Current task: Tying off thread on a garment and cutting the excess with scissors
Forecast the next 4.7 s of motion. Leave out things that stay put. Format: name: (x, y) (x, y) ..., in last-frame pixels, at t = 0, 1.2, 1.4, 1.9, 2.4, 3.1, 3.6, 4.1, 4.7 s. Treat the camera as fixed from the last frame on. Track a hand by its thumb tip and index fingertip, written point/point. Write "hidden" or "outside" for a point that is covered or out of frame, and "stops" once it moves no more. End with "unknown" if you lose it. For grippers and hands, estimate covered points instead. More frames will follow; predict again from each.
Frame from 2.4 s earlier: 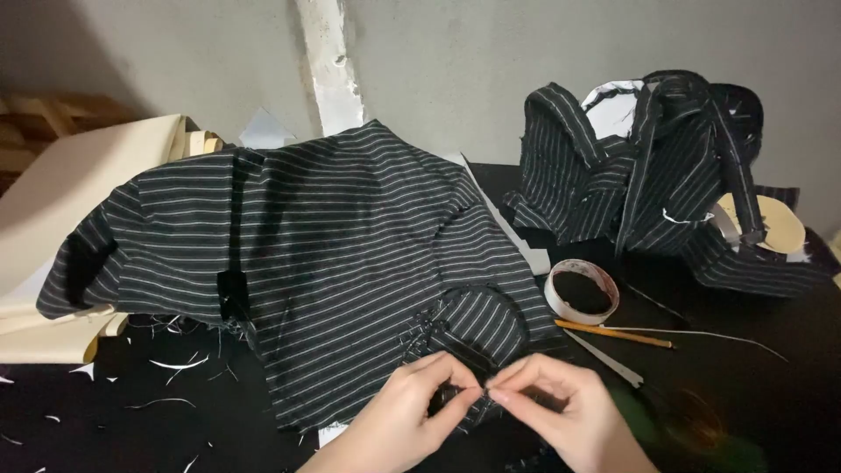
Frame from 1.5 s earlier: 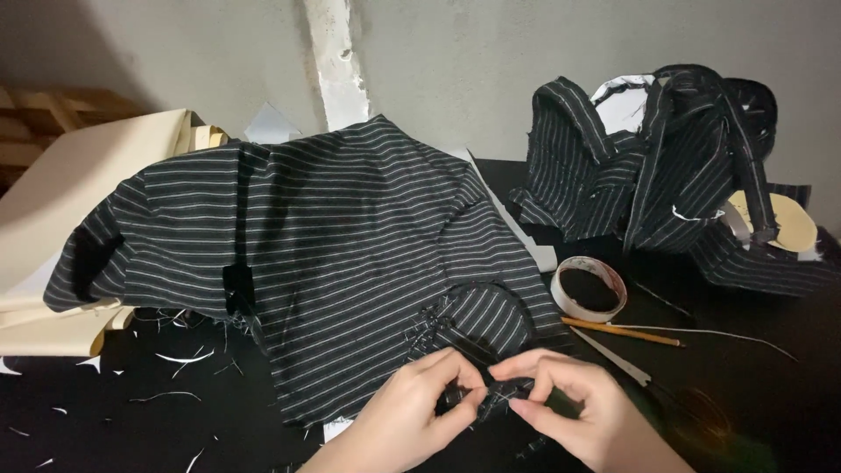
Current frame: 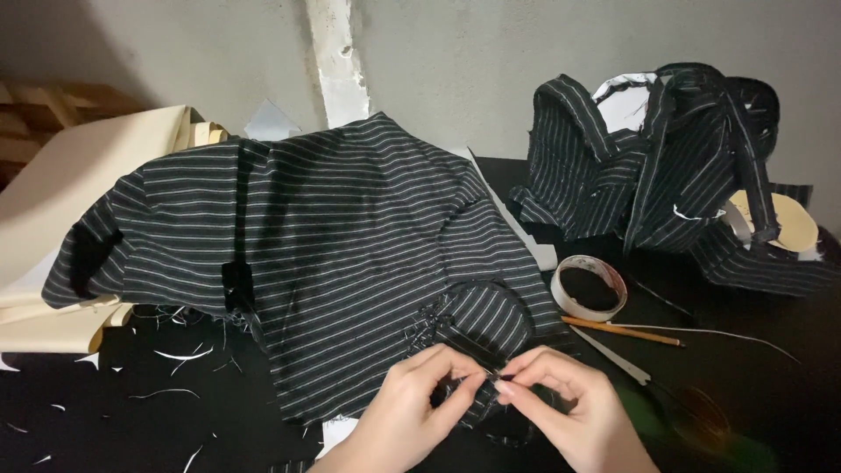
narrow pinstriped fabric strip: (489, 392) (520, 406) (520, 407) (523, 412) (522, 412) (515, 403) (500, 397) (499, 397) (489, 390)
sewing needle: (493, 374) (511, 369) (518, 366) (542, 341) (552, 337) (548, 333) (505, 385) (501, 388) (498, 381)
left hand: (480, 381)/(484, 382) (501, 411)/(504, 409) (501, 412)/(503, 412) (501, 414)/(499, 416) (501, 414)/(501, 417) (497, 405)/(497, 408) (493, 399)/(493, 399) (492, 396)/(494, 400) (479, 382)/(484, 380)
right hand: (502, 393)/(502, 400) (523, 374)/(504, 354) (529, 361)/(510, 355) (548, 345)/(537, 327) (554, 338)/(549, 333) (554, 346)/(542, 324) (512, 399)/(507, 402) (513, 396)/(516, 406) (502, 404)/(484, 376)

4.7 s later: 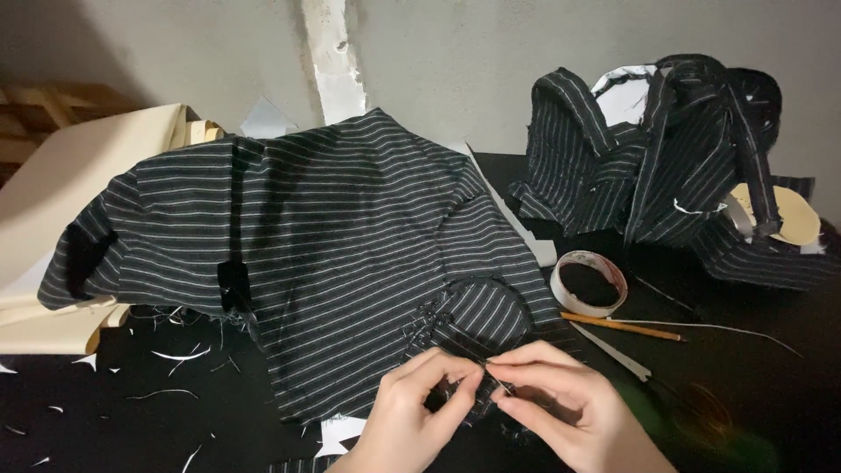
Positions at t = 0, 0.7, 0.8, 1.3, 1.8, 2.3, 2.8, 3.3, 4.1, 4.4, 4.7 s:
narrow pinstriped fabric strip: (488, 389) (518, 424) (520, 423) (521, 423) (498, 388) (496, 394) (488, 390) (498, 397) (524, 431) stops
sewing needle: (497, 380) (507, 400) (513, 379) (542, 336) (511, 373) (501, 386) (491, 372) (490, 374) (510, 403) (513, 403) hidden
left hand: (477, 381)/(482, 379) (507, 419)/(509, 413) (507, 418)/(508, 418) (506, 419)/(504, 424) (487, 384)/(493, 391) (490, 389)/(497, 396) (483, 383)/(490, 387) (487, 385)/(494, 395) (511, 424)/(516, 425) (517, 432)/(519, 432) (513, 421)/(513, 424)
right hand: (501, 403)/(482, 375) (507, 402)/(502, 407) (512, 394)/(511, 396) (542, 348)/(537, 350) (517, 397)/(514, 401) (511, 396)/(508, 409) (503, 394)/(488, 384) (499, 413)/(495, 396) (516, 367)/(529, 407) (512, 401)/(509, 418) (547, 339)/(541, 342)

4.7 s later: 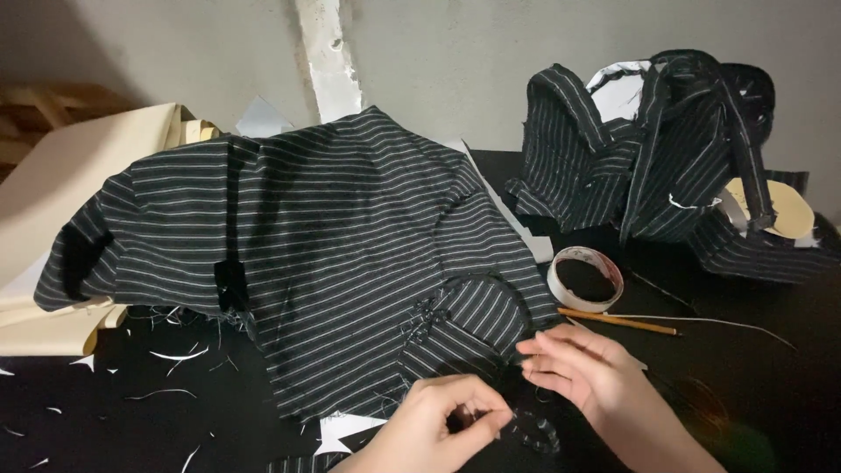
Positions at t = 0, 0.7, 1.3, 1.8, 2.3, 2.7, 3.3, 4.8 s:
narrow pinstriped fabric strip: (523, 422) (504, 395) (503, 394) (500, 386) (505, 388) (509, 397) (505, 393) (502, 405)
left hand: (511, 417)/(511, 420) (495, 390)/(494, 400) (497, 393)/(499, 400) (492, 387)/(496, 393) (485, 384)/(489, 391) (490, 392)/(495, 396) (485, 384)/(491, 366) (496, 410)/(500, 395)
right hand: (545, 336)/(538, 339) (512, 402)/(517, 417) (511, 403)/(515, 419) (505, 394)/(508, 404) (540, 349)/(532, 370) (551, 348)/(551, 376) (546, 354)/(536, 384) (549, 351)/(542, 369)

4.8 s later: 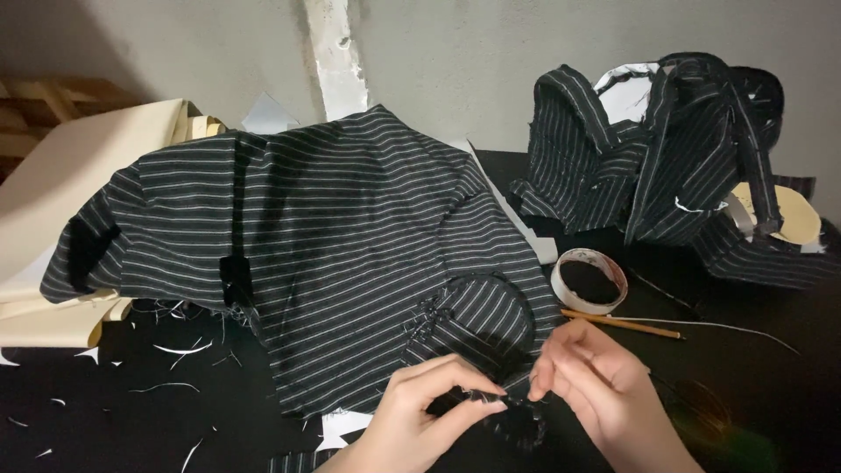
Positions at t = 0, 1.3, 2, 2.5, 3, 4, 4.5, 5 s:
narrow pinstriped fabric strip: (506, 403) (500, 409) (493, 420) (524, 415) (530, 420) (518, 413) (505, 435) (503, 422)
sewing needle: hidden (534, 355) (531, 352) (529, 364) (523, 372) (531, 367) (531, 373) (523, 368)
left hand: (500, 408)/(504, 393) (515, 431)/(514, 419) (514, 445)/(513, 435) (507, 411)/(520, 418) (503, 420)/(515, 419) (503, 406)/(501, 406) (501, 405)/(497, 411) (487, 414)/(499, 400)
right hand: (553, 350)/(545, 368) (546, 358)/(537, 372) (540, 352)/(535, 373) (533, 360)/(527, 368) (525, 363)/(520, 377) (528, 368)/(529, 384) (540, 355)/(536, 373) (536, 361)/(532, 371)

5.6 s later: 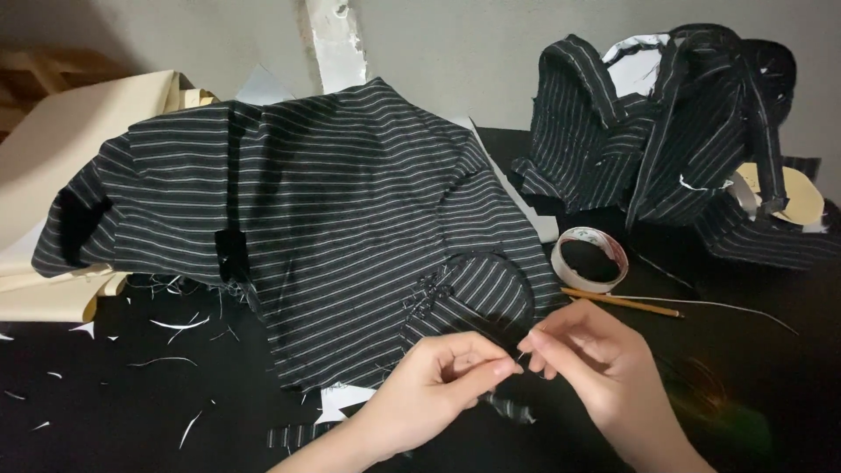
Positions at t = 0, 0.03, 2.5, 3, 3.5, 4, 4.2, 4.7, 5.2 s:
narrow pinstriped fabric strip: (497, 402) (497, 402) (501, 391) (502, 391) (503, 392) (520, 401) (522, 398) (517, 386) (514, 384)
metal scissors: hidden hidden hidden hidden (652, 404) (649, 398) (647, 394) (637, 376) (637, 376)
left hand: (509, 367)/(520, 380) (510, 370)/(520, 382) (504, 369)/(517, 358) (504, 367)/(519, 359) (508, 369)/(523, 354) (523, 394)/(531, 358) (513, 386)/(522, 350) (508, 369)/(522, 352) (511, 382)/(518, 383)

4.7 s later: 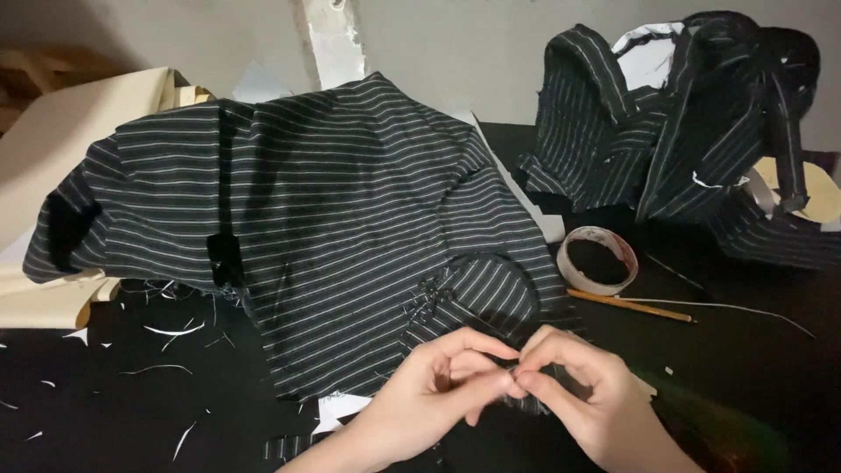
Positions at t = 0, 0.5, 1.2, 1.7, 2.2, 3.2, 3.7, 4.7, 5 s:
narrow pinstriped fabric strip: (518, 398) (514, 397) (524, 403) (508, 397) (522, 415) (539, 446) (536, 432) (548, 441) (560, 439)
left hand: (508, 381)/(523, 363) (511, 396)/(519, 398) (521, 403)/(518, 399) (491, 379)/(507, 377) (507, 391)/(513, 399) (512, 421)/(500, 427) (495, 404)/(491, 424) (501, 414)/(493, 433) (504, 409)/(525, 416)
right hand: (519, 374)/(518, 391) (521, 375)/(518, 383) (530, 380)/(522, 392) (537, 366)/(529, 379) (516, 377)/(511, 397) (528, 396)/(535, 416) (525, 398)/(536, 417) (516, 387)/(515, 403) (512, 386)/(514, 398)

